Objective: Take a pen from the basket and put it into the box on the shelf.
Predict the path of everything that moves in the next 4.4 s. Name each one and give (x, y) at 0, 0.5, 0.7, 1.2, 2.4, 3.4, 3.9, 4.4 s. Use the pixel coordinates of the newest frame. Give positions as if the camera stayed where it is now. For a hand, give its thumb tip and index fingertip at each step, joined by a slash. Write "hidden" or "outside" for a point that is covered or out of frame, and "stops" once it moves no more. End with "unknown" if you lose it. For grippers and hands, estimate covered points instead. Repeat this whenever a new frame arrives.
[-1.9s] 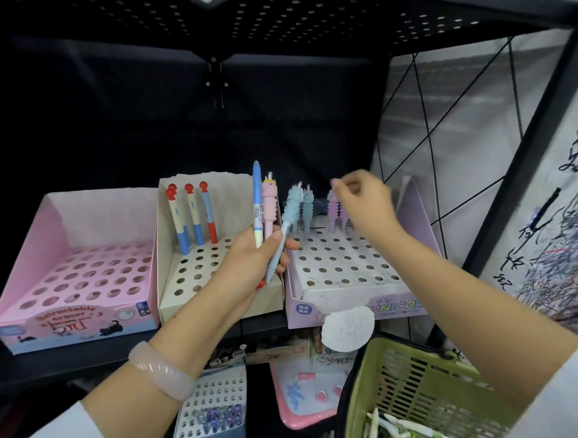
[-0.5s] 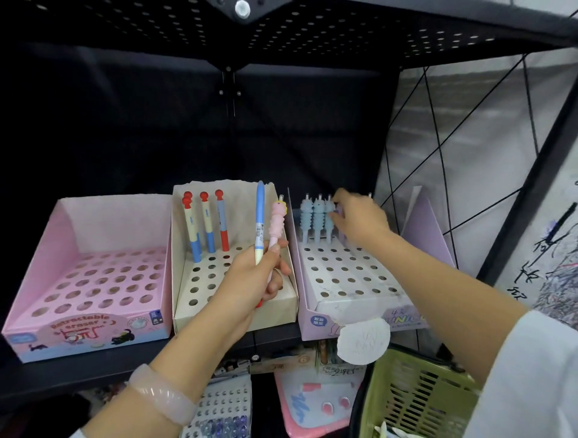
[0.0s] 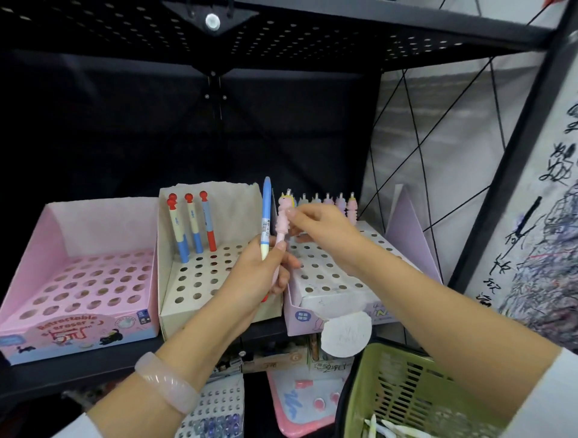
pink unicorn pen: (283, 226) (382, 206) (373, 206) (362, 214) stops
blue and cream pen with red top: (266, 235) (282, 239) (282, 241) (268, 248) (199, 210) (194, 225) stops
left hand: (283, 239)/(290, 241) (282, 231)/(301, 237) (280, 236)/(300, 239) (269, 239)/(279, 242) (132, 249)/(143, 235) (281, 316)/(297, 308) outside/(411, 426) outside/(409, 428)
right hand: (284, 208)/(281, 227) (391, 179)/(390, 191) (374, 187)/(377, 195) (363, 215)/(368, 215) (192, 191)/(200, 198) (318, 307)/(304, 302) outside outside

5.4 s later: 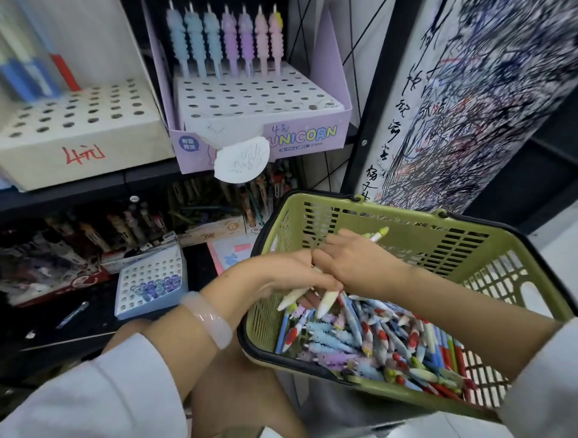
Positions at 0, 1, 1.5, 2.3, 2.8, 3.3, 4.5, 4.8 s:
green and white pen: hidden (276, 198) (19, 109) outside outside hidden outside outside
left hand: (343, 285)/(337, 280) (246, 227)/(248, 239) (15, 194)/(3, 190) outside outside outside outside outside
right hand: (338, 276)/(329, 267) (311, 162)/(303, 156) (36, 17)/(56, 51) outside outside outside outside outside

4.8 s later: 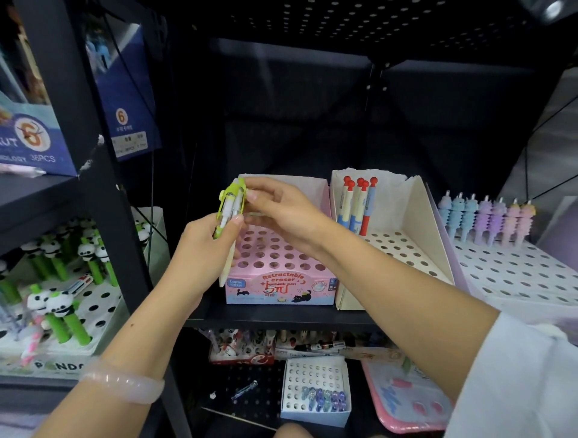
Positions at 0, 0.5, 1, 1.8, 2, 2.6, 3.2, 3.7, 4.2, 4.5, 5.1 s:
green and white pen: (237, 203) (288, 189) (277, 204) stops
green and white pen: (224, 217) (224, 234) (219, 229) (298, 186) (292, 201) (283, 206) stops
left hand: (235, 212)/(245, 231) (231, 240)/(226, 257) (230, 233)/(228, 249) (240, 236)/(238, 201) (240, 254)/(245, 213) (289, 229)/(306, 205) outside/(550, 437) outside outside outside outside
right hand: (247, 195)/(234, 185) (287, 169)/(294, 163) (281, 193)/(283, 184) (299, 159)/(308, 160) (289, 184)/(297, 183) (324, 208)/(319, 193) outside outside outside outside outside

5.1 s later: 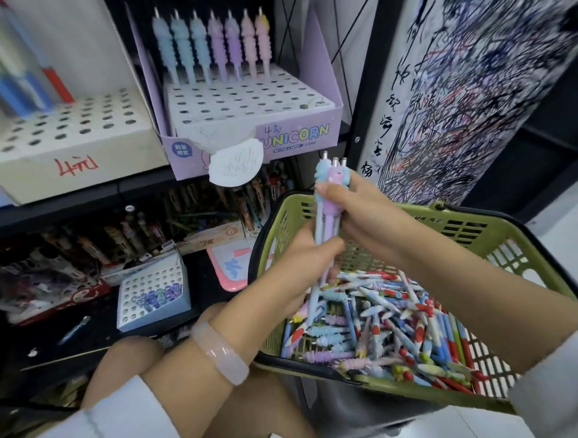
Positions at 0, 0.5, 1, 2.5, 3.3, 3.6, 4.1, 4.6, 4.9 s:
blue unicorn pen: (343, 194) (288, 168) (205, 66) (164, 50) stops
blue unicorn pen: (315, 284) (264, 254) (161, 184) (98, 151) (192, 20) (188, 35) (186, 54) stops
blue unicorn pen: (321, 199) (251, 159) (121, 61) (40, 46) (77, 67) (83, 75) (97, 67) outside (204, 19)
purple unicorn pen: (331, 208) (266, 162) (153, 87) (65, 89) (76, 96) (82, 101) (93, 97) (101, 87) (103, 87)
left hand: (341, 246)/(343, 227) (288, 177)/(285, 200) (173, 101)/(182, 116) (76, 77)/(98, 88) (85, 96)/(105, 98) (91, 104)/(108, 103) (103, 100)/(124, 101) (104, 85)/(130, 89) (90, 91)/(120, 104)
right hand: (312, 186)/(312, 180) (294, 114)/(264, 131) (224, 15)/(216, 19) (81, 45)/(91, 70) outside (184, 3)/(192, 12) (188, 49)/(197, 49) outside outside

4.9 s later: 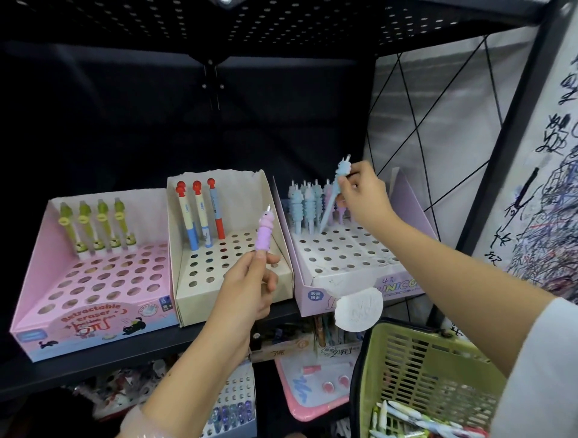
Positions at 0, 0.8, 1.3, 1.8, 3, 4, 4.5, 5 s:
blue unicorn pen: (334, 194) (320, 208) stops
purple unicorn pen: (263, 242) (261, 253) (298, 219) (346, 200) (335, 212) stops
blue unicorn pen: hidden hidden hidden hidden hidden hidden outside (437, 437)
left hand: (260, 250)/(278, 260) (264, 252)/(277, 255) (298, 236)/(307, 231) (290, 239)/(295, 221) (415, 413)/(416, 387) (409, 421)/(408, 401) (410, 420)/(410, 403) (470, 420)/(430, 372)
right hand: (341, 176)/(344, 174) (325, 202)/(328, 201) (297, 199)/(297, 216) (348, 184)/(353, 190) (436, 423)/(426, 414) outside outside (416, 364)/(419, 371)

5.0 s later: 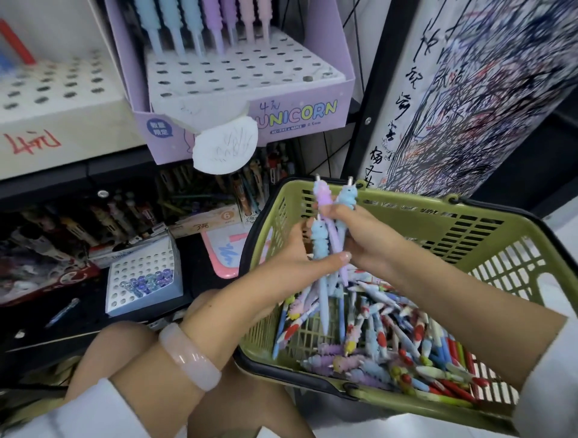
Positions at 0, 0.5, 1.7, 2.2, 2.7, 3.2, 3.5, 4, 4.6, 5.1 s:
purple unicorn pen: (331, 226) (300, 172) outside (226, 2) (212, 5) (212, 5) (212, 5) (212, 5) (212, 5) hidden
blue unicorn pen: (342, 221) (321, 171) outside outside outside outside outside hidden hidden hidden
blue unicorn pen: hidden hidden (72, 33) (72, 30) (57, 17) (42, 35) (50, 45) (47, 24) outside (171, 13)
blue unicorn pen: (322, 271) (275, 236) (80, 130) (80, 134) (75, 121) (57, 138) (58, 146) (53, 134) (67, 138) (50, 144)
purple unicorn pen: hidden hidden (112, 55) (102, 56) (92, 57) (74, 67) (81, 73) (80, 59) (91, 61) (73, 65)
left hand: (351, 252)/(328, 218) (322, 207)/(324, 225) (106, 57)/(128, 73) (110, 65)/(124, 80) (96, 44)/(111, 65) (77, 66)/(89, 60) (81, 76)/(91, 74) (80, 60)/(91, 59) (92, 65)/(107, 70) (71, 70)/(79, 66)
right hand: (312, 210)/(311, 215) (298, 133)/(292, 134) outside outside outside outside outside outside outside outside

